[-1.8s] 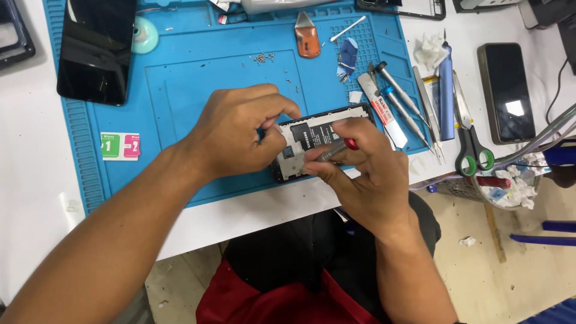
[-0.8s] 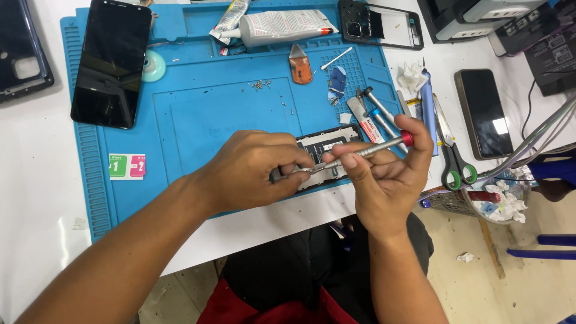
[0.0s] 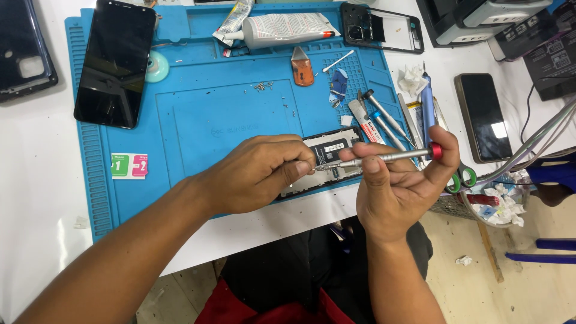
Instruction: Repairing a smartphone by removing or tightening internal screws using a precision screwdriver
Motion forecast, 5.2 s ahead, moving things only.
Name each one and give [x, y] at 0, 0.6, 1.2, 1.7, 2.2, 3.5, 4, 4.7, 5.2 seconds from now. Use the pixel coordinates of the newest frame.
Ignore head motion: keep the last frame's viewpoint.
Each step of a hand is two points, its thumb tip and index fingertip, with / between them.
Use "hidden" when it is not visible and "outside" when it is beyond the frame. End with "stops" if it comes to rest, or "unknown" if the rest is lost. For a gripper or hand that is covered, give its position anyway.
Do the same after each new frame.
silver precision screwdriver with red cap: [383, 158] [377, 162] [385, 157] [367, 158] [361, 147] [361, 150] [361, 150] [367, 148] [374, 148]
left hand: [307, 165]/[308, 178] [306, 164]/[308, 177] [288, 144]/[297, 145] [287, 145]/[295, 149] [285, 144]/[296, 146] [273, 135]/[288, 134] [275, 136]/[290, 136] [315, 177]/[315, 168] [317, 175]/[315, 172]
right hand: [374, 157]/[430, 135] [365, 162]/[420, 141] [367, 157]/[410, 130] [353, 168]/[382, 137] [344, 158]/[376, 118] [345, 161]/[375, 125] [340, 161]/[373, 127] [347, 159]/[390, 115] [351, 153]/[409, 113]

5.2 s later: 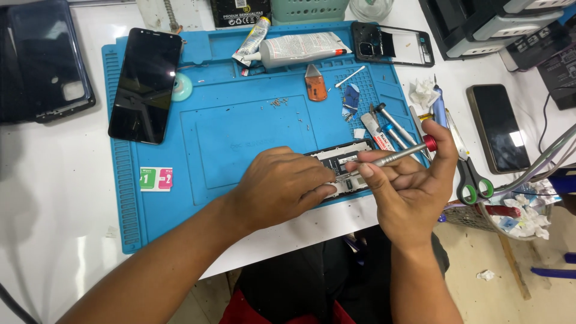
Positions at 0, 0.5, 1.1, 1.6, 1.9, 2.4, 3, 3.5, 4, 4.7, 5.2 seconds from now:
silver precision screwdriver with red cap: [387, 159] [385, 162] [385, 160] [398, 164] [397, 164] [396, 167] [381, 180] [368, 183] [366, 176] [360, 183] [358, 181]
left hand: [332, 186]/[329, 183] [327, 179]/[330, 181] [328, 175]/[332, 176] [326, 167]/[325, 181] [324, 167]/[326, 182] [325, 171]/[324, 182] [311, 160]/[317, 154] [299, 149]/[310, 141] stops
right hand: [365, 165]/[421, 126] [362, 165]/[421, 134] [364, 162]/[422, 134] [378, 163]/[444, 144] [377, 164]/[443, 143] [371, 168]/[436, 149] [358, 186]/[402, 155] [347, 194]/[385, 161] [350, 186]/[380, 151] [341, 194]/[372, 161] [351, 192]/[370, 161]

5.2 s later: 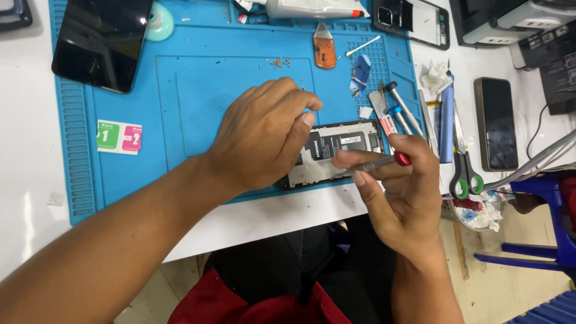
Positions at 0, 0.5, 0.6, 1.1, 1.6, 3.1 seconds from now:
silver precision screwdriver with red cap: [371, 166] [374, 165] [366, 167] [377, 163] [396, 156] [410, 119]
left hand: [307, 116]/[316, 111] [310, 122]/[317, 117] [312, 128]/[318, 119] [325, 167]/[322, 160] [329, 166]/[327, 176] [320, 152]/[323, 116]
right hand: [359, 177]/[391, 144] [352, 177]/[394, 146] [347, 177]/[387, 144] [356, 170]/[411, 134] [372, 159]/[442, 130] [384, 118]/[454, 98]

